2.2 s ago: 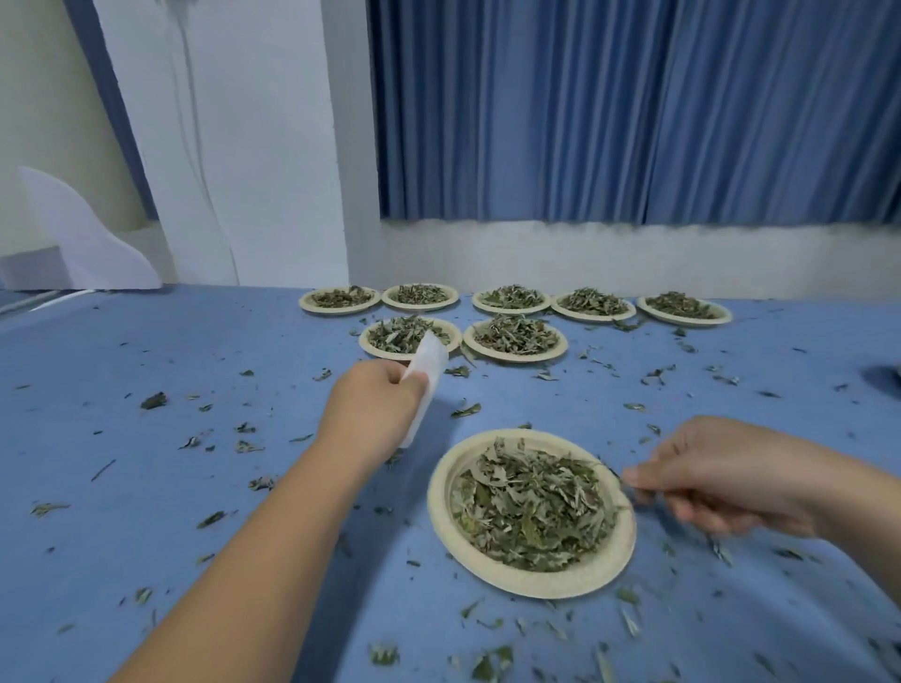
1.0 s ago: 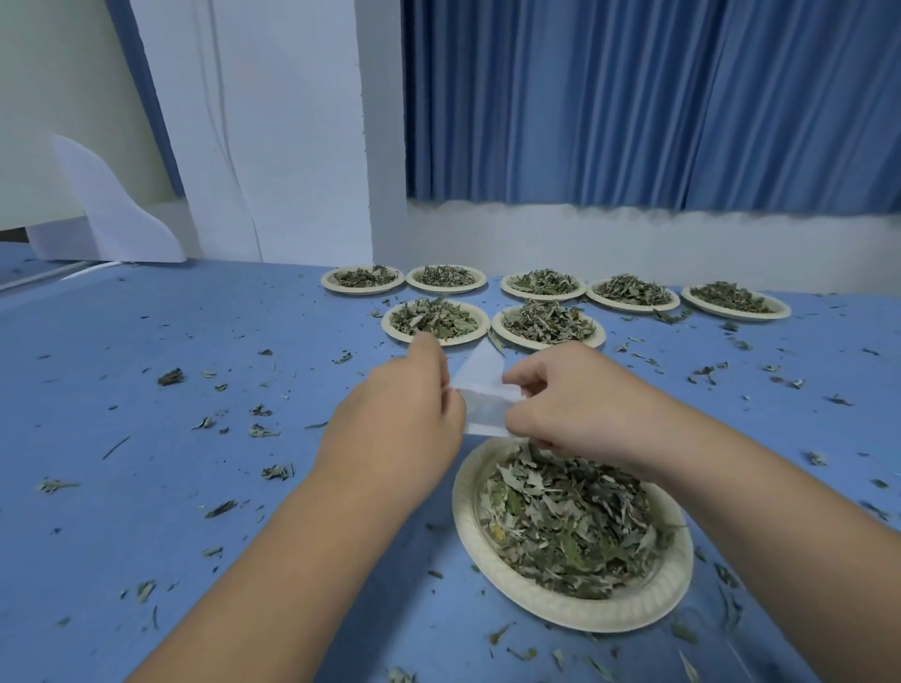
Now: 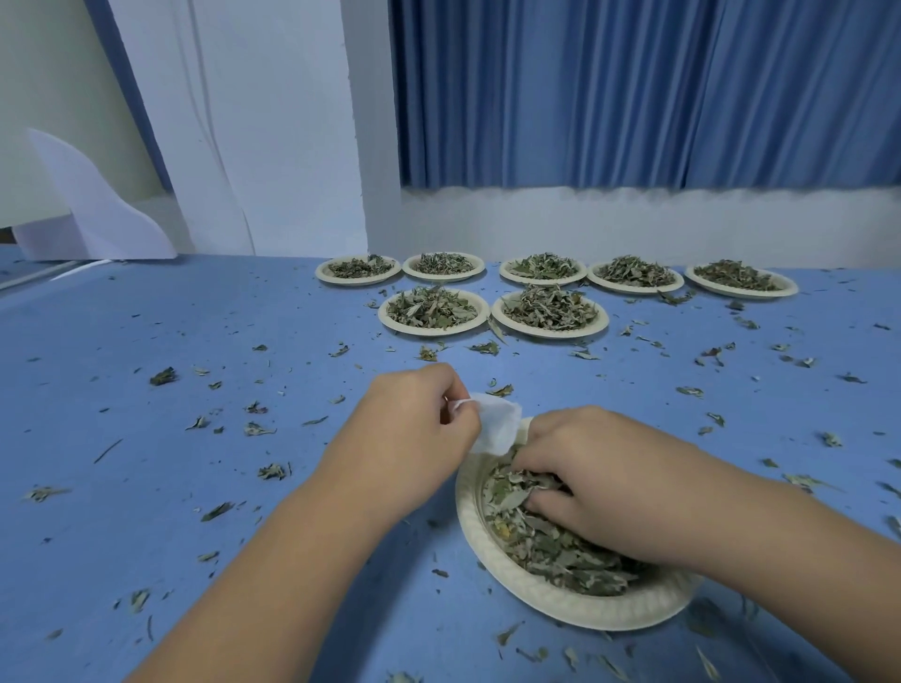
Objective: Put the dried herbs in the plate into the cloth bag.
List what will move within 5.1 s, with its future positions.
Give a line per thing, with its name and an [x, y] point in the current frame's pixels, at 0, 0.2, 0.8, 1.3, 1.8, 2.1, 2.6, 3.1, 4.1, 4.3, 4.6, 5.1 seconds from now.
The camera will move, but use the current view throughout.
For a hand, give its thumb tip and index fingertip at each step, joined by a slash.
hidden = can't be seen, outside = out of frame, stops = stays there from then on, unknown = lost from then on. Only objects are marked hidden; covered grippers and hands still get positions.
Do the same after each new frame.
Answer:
white cloth bag: [494, 421] [496, 422] [383, 407] [378, 421] [384, 419] [395, 403] [423, 385] [509, 433] [400, 392] [395, 392] [410, 385] [515, 403]
bunch of dried herbs: [546, 521] [553, 508] [566, 473] [563, 479] [560, 483] [565, 483] [581, 502] [563, 455] [559, 494] [560, 485] [568, 493] [577, 493]
left hand: [466, 397]/[463, 415] [468, 396]/[467, 415] [509, 403]/[505, 425] [511, 409]/[522, 427] [513, 399]/[523, 422] [514, 397]/[524, 414] [540, 406]/[550, 431] [512, 399]/[524, 421] [520, 395]/[544, 404] [517, 388]/[537, 399] [529, 390]/[551, 396] [504, 374]/[535, 382]
right hand: [513, 488]/[516, 479] [525, 473]/[534, 471] [541, 427]/[547, 434] [505, 449]/[519, 416] [536, 449]/[529, 409] [523, 432]/[530, 390] [530, 427]/[534, 430] [503, 476]/[535, 406] [512, 426]/[513, 431] [523, 422]/[527, 421] [520, 440]/[500, 410] [513, 408]/[518, 365]

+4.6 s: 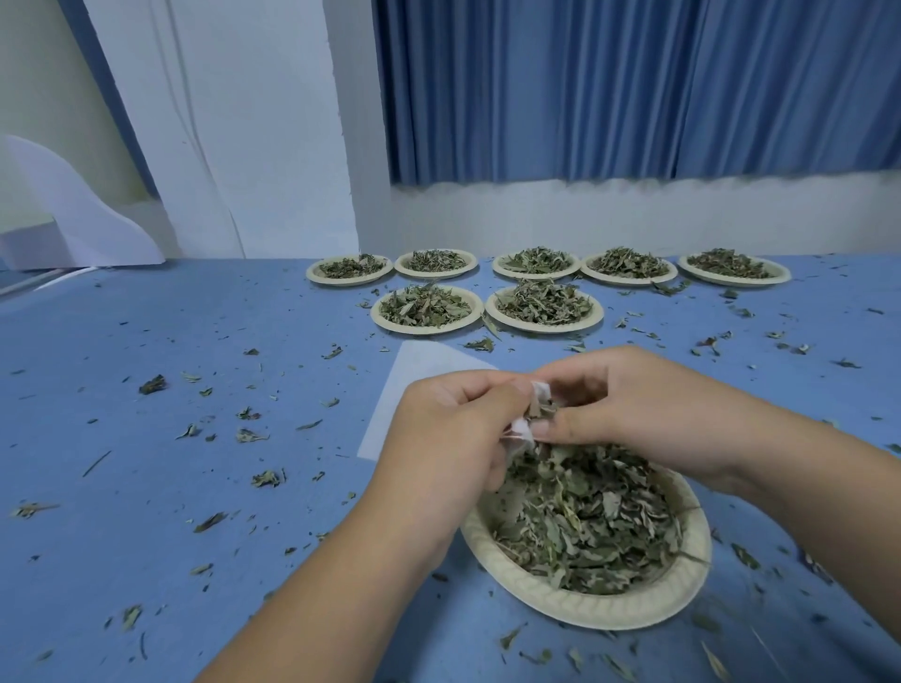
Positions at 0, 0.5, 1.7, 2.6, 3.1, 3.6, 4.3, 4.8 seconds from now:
white cloth bag: [403, 386] [511, 401] [535, 409] [540, 434] [478, 376] [506, 402] [511, 401] [393, 442]
bunch of dried herbs: [566, 493] [576, 493] [571, 518] [571, 518] [571, 518] [541, 512] [606, 463] [595, 475]
left hand: [524, 387]/[547, 392] [499, 372]/[530, 379] [515, 371]/[540, 373] [534, 373]/[570, 371] [438, 331]/[471, 339] [474, 354]/[501, 370] [490, 367]/[516, 386] [536, 390]/[566, 407]
right hand: [516, 438]/[496, 408] [508, 407]/[513, 362] [531, 398]/[544, 388] [522, 391]/[514, 398] [553, 570]/[502, 460] [528, 555]/[528, 524] [601, 426]/[572, 418] [556, 421]/[606, 447]

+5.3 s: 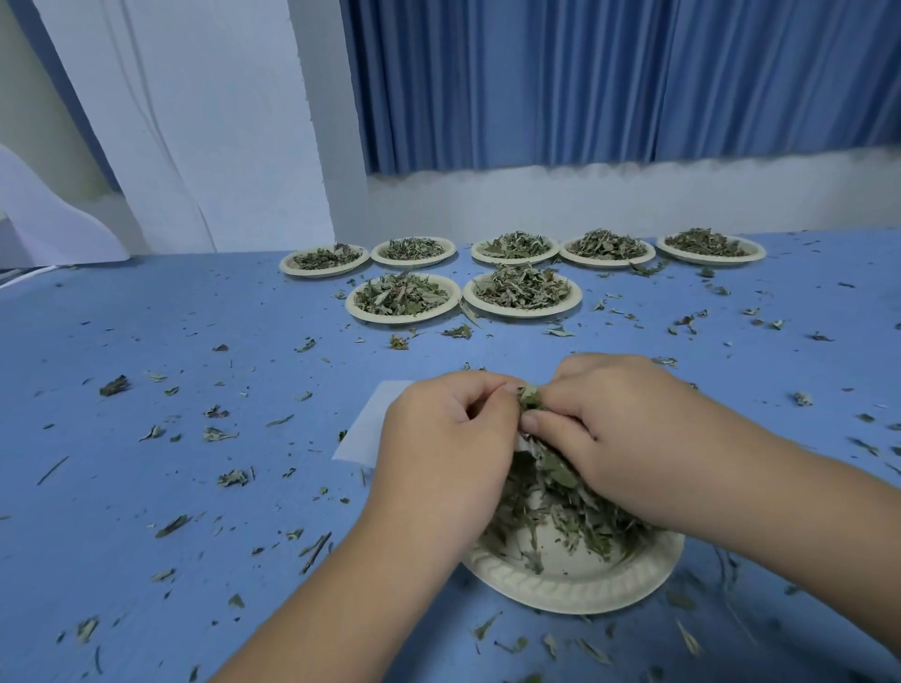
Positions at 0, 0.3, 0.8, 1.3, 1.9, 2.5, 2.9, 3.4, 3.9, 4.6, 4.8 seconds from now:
white cloth bag: [366, 427] [376, 428] [363, 418] [370, 401] [379, 415] [498, 425] [380, 400] [372, 384] [374, 389] [502, 427] [486, 414]
bunch of dried herbs: [552, 479] [568, 468] [555, 478] [565, 473] [571, 484] [548, 462] [564, 472] [549, 470] [551, 464] [558, 473] [536, 450]
left hand: [511, 384]/[546, 386] [518, 388]/[551, 401] [505, 373]/[536, 386] [511, 373]/[540, 384] [518, 384]/[549, 398] [489, 375]/[516, 378] [509, 376]/[541, 382] [501, 376]/[534, 379] [501, 373]/[537, 375] [495, 362]/[528, 376] [474, 355]/[508, 359]
right hand: [504, 405]/[564, 440] [512, 421]/[535, 401] [517, 413]/[495, 411] [522, 417]/[516, 403] [523, 411]/[533, 411] [521, 433]/[528, 397] [516, 419]/[519, 402] [515, 408]/[514, 400] [514, 411]/[521, 361] [501, 392]/[500, 402] [509, 407]/[499, 357]

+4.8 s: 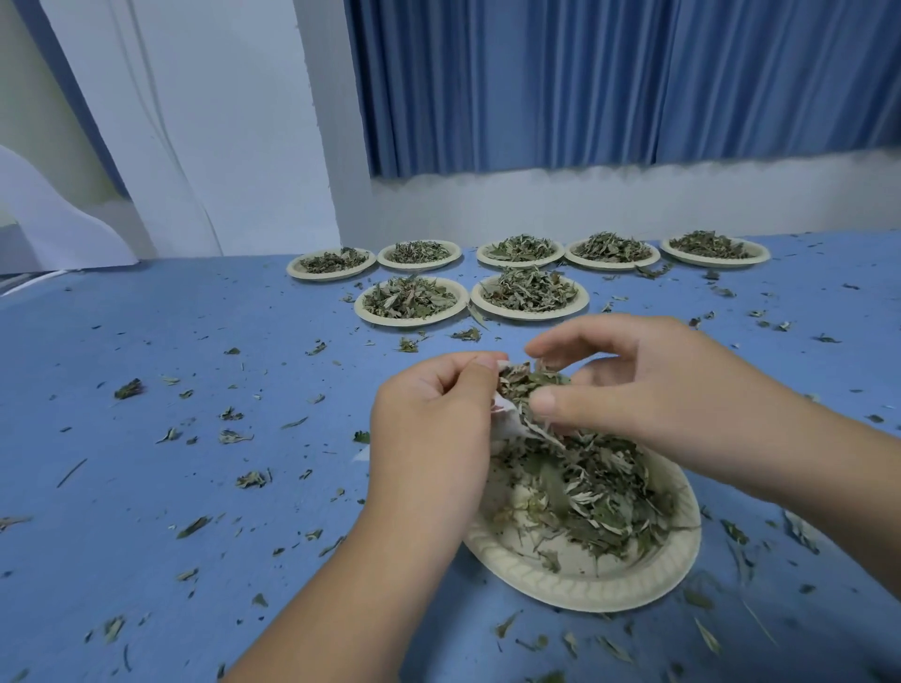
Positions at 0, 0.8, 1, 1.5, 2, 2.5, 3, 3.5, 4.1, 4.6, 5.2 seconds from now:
white cloth bag: [503, 415] [519, 421] [516, 418] [521, 411] [513, 394] [508, 387] [469, 356] [484, 372] [504, 389] [512, 393] [380, 437]
bunch of dried herbs: [560, 451] [564, 474] [562, 474] [575, 499] [575, 499] [575, 499] [575, 499] [546, 499] [585, 460] [589, 414] [558, 431]
left hand: [491, 358]/[524, 361] [501, 360]/[532, 363] [492, 356]/[526, 358] [508, 351]/[540, 359] [477, 334]/[515, 342] [481, 332]/[519, 345] [427, 307]/[460, 323] [450, 333]/[478, 350] [473, 349]/[490, 352] [486, 355]/[500, 356] [529, 375]/[553, 379]
right hand: [529, 409]/[517, 360] [512, 403]/[517, 387] [514, 405]/[509, 380] [511, 413]/[485, 384] [501, 394]/[475, 375] [486, 379]/[486, 377] [571, 561]/[512, 436] [548, 520]/[520, 485] [575, 447]/[556, 455] [584, 388]/[599, 405] [549, 389]/[540, 387]

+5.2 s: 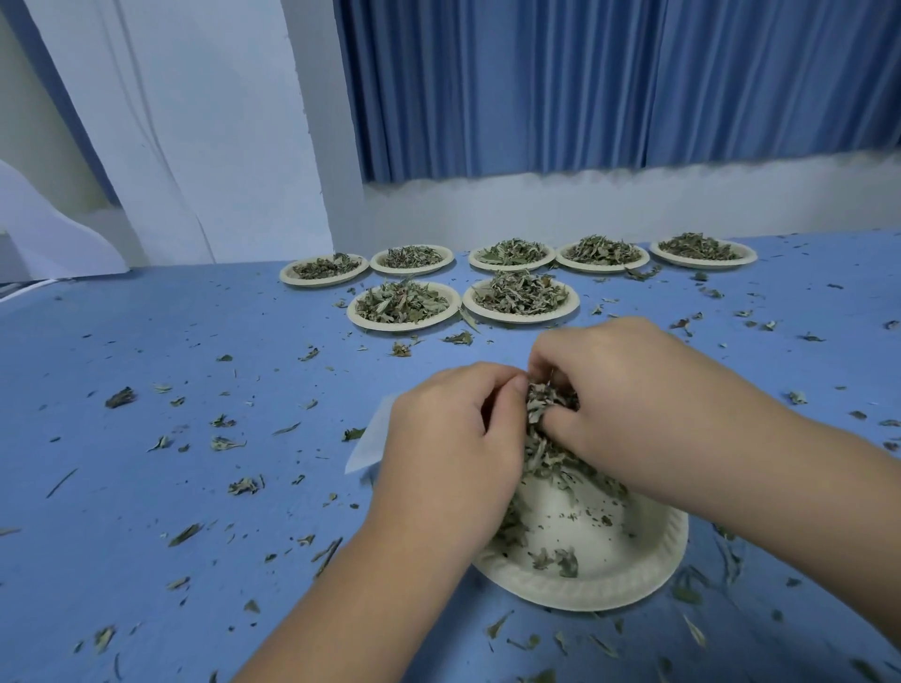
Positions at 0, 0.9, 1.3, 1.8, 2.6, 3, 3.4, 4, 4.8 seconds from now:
white cloth bag: [372, 441] [361, 461] [516, 417] [521, 430] [498, 410] [505, 391] [496, 413] [502, 411] [461, 377]
bunch of dried herbs: [545, 431] [536, 446] [538, 451] [541, 430] [504, 383] [509, 361] [533, 494] [533, 494] [517, 493]
left hand: [518, 377]/[541, 381] [510, 357]/[534, 374] [516, 355]/[543, 365] [523, 357]/[553, 362] [485, 345]/[515, 356] [479, 338]/[514, 344] [486, 344]/[519, 361] [487, 347]/[518, 361] [423, 325]/[452, 339]
right hand: [537, 390]/[529, 389] [519, 412]/[508, 385] [508, 396]/[508, 353] [503, 392]/[494, 390] [504, 413]/[493, 379] [485, 383]/[467, 377] [487, 387]/[489, 394] [491, 375]/[489, 385] [488, 537]/[476, 425]

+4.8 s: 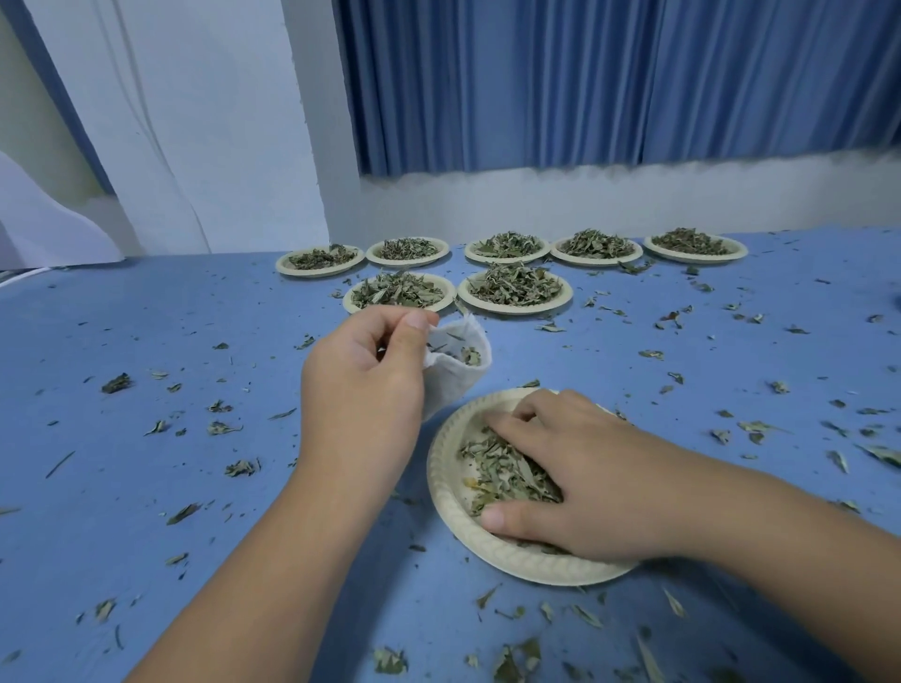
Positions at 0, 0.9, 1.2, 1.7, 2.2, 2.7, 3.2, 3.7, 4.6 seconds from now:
white cloth bag: [453, 360] [446, 344] [469, 373] [493, 408] [491, 405] [497, 404] [487, 398] [511, 394] [457, 370]
bunch of dried herbs: [507, 473] [494, 504] [541, 391] [517, 371] [507, 370] [500, 372] [478, 366] [507, 349] [458, 355]
left hand: [417, 311]/[445, 323] [412, 310]/[432, 325] [442, 327]/[462, 352] [475, 342]/[511, 361] [473, 334]/[500, 350] [473, 335]/[505, 359] [465, 327]/[497, 344] [489, 330]/[521, 351] [416, 309]/[450, 325]
right hand: [478, 514]/[468, 410] [480, 498]/[479, 502] [525, 400]/[515, 398] [478, 378]/[487, 375] [494, 378]/[487, 367] [494, 378]/[484, 372] [473, 369]/[470, 366] [483, 382]/[490, 364] [536, 531]/[497, 472]

